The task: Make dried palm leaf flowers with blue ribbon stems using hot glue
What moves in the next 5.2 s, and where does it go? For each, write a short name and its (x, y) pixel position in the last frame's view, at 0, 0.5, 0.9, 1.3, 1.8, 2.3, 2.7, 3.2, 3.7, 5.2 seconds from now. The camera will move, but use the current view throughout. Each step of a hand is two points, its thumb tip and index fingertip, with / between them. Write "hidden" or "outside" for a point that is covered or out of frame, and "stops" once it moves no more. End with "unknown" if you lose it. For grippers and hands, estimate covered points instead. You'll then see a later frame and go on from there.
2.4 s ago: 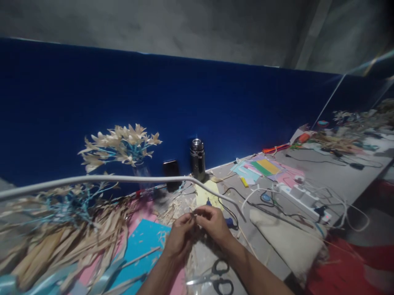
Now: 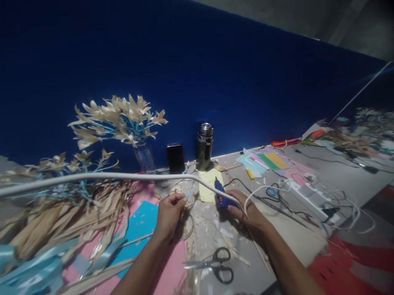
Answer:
blue hot glue gun: (224, 197) (213, 214) (213, 214) (214, 211) (213, 213) (216, 209) (212, 209) (218, 208) (226, 210) (226, 210)
thin flower stem wrapped in light blue ribbon: (189, 193) (190, 197) (192, 198) (192, 197) (192, 197) (193, 198) (192, 198) (198, 199) (208, 206) (213, 214)
left hand: (190, 198)/(187, 201) (191, 200)/(189, 202) (192, 199)/(190, 202) (192, 199)/(189, 202) (192, 199)/(189, 202) (193, 199)/(189, 202) (193, 199)/(189, 203) (199, 201)/(192, 204) (210, 211)/(204, 216) (215, 222)/(209, 219)
right hand: (227, 209)/(221, 197) (220, 224)/(214, 225) (221, 222)/(218, 228) (220, 220)/(213, 221) (220, 220)/(214, 221) (220, 220)/(213, 217) (219, 219)/(213, 217) (218, 213)/(218, 203) (212, 202)/(213, 203) (213, 203)/(214, 206)

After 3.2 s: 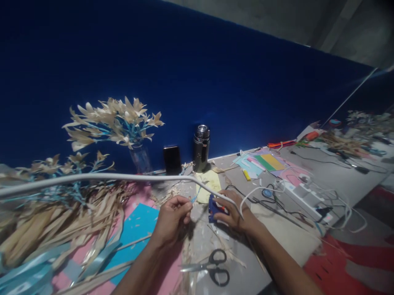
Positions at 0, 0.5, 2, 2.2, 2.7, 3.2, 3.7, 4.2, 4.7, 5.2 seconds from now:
thin flower stem wrapped in light blue ribbon: (193, 200) (204, 207) (208, 215) (208, 213) (202, 201) (178, 212) (176, 217) (177, 216) (169, 213) (175, 214)
left hand: (195, 203)/(188, 206) (205, 213)/(200, 217) (210, 223)/(204, 220) (208, 221)/(202, 225) (203, 213)/(196, 220) (171, 216)/(175, 220) (174, 218)/(176, 223) (179, 215)/(177, 226) (175, 218)/(173, 231) unknown
right hand: (214, 214)/(214, 204) (208, 203)/(209, 204) (209, 204)/(210, 207) (207, 204)/(213, 208) (216, 198)/(212, 198) (204, 206)/(199, 207) (207, 209)/(208, 219) (199, 218)/(197, 223) (197, 221)/(192, 223) (197, 224)/(194, 228)

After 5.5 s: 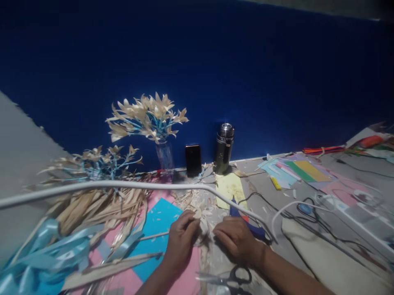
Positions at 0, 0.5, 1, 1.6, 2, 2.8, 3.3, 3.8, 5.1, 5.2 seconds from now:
thin flower stem wrapped in light blue ribbon: (199, 216) (211, 231) (215, 229) (215, 241) (215, 241) (223, 237) (218, 240) (217, 239) (200, 218) (199, 216)
left hand: (198, 221)/(196, 235) (207, 229)/(207, 238) (213, 237)/(210, 245) (217, 240)/(213, 245) (207, 228)/(210, 233) (193, 215)/(192, 224) (220, 236)/(215, 244) (217, 231)/(214, 240) (207, 224)/(199, 232) (205, 222)/(197, 229)
right hand: (216, 234)/(218, 243) (217, 233)/(217, 238) (217, 232)/(221, 241) (215, 236)/(218, 235) (217, 233)/(219, 234) (224, 223)/(227, 228) (219, 233)/(221, 233) (220, 233)/(220, 233) (236, 216)/(240, 216) (240, 220)/(247, 217)

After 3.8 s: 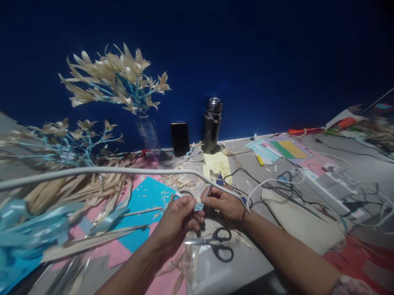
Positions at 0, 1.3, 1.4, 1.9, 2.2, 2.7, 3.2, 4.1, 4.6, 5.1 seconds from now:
blue hot glue gun: (224, 188) (220, 190) (221, 190) (219, 180) (201, 201) (201, 199) (201, 201) (203, 197) (211, 196) (211, 197)
thin flower stem wrapped in light blue ribbon: (199, 206) (182, 190) (182, 188) (178, 187) (178, 189) (177, 189) (178, 190) (178, 190) (190, 195) (201, 203)
left hand: (199, 199)/(196, 208) (190, 194)/(182, 202) (187, 192)/(180, 200) (183, 192)/(177, 198) (183, 193)/(179, 198) (182, 191)/(178, 197) (183, 192)/(178, 199) (182, 194)/(178, 198) (194, 202)/(188, 205) (202, 206)/(198, 212)
right hand: (201, 200)/(203, 202) (219, 188)/(223, 188) (223, 191)/(229, 189) (220, 190)/(217, 184) (207, 213)/(201, 208) (208, 209)/(205, 207) (209, 210)/(208, 208) (211, 205)/(208, 203) (212, 198)/(209, 192) (203, 194)/(210, 198)

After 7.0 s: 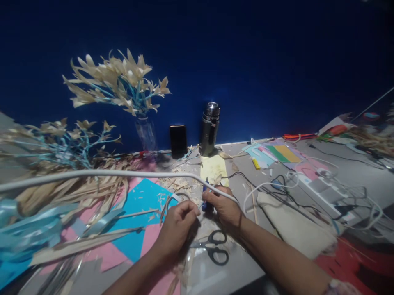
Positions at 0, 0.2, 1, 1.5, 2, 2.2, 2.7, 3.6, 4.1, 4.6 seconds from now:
thin flower stem wrapped in light blue ribbon: (203, 206) (199, 199) (204, 202) (200, 197) (193, 190) (193, 188) (172, 172) (193, 192) stops
left hand: (200, 209)/(195, 217) (200, 205)/(191, 217) (198, 213)/(199, 226) (199, 204)/(194, 215) (193, 200)/(187, 211) (192, 199)/(186, 209) (175, 186)/(168, 194) (194, 201)/(189, 209) (195, 201)/(192, 209) (194, 202)/(192, 208)
right hand: (201, 192)/(205, 199) (203, 190)/(201, 194) (204, 189)/(210, 198) (207, 185)/(209, 193) (205, 186)/(207, 194) (206, 186)/(207, 194) (219, 200)/(231, 204) (202, 198)/(206, 203) (193, 199)/(195, 202) (197, 194)/(196, 198)

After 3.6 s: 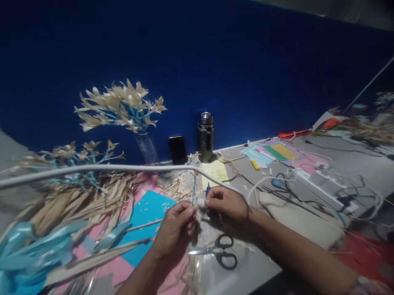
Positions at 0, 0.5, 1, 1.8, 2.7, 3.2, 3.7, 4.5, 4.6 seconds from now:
thin flower stem wrapped in light blue ribbon: (195, 197) (196, 197) (196, 197) (199, 200) (199, 201) (197, 201) (203, 205) (200, 209) (201, 212)
left hand: (196, 205)/(193, 214) (198, 206)/(196, 214) (197, 206)/(196, 213) (202, 213)/(199, 220) (200, 210)/(195, 220) (200, 207)/(195, 217) (204, 211)/(202, 218) (203, 217)/(199, 223) (204, 218)/(201, 225)
right hand: (204, 202)/(209, 207) (196, 203)/(198, 206) (198, 199)/(199, 203) (196, 208)/(202, 209) (197, 206)/(200, 208) (198, 199)/(198, 206) (200, 194)/(206, 202) (197, 206)/(201, 211) (198, 206)/(201, 211)

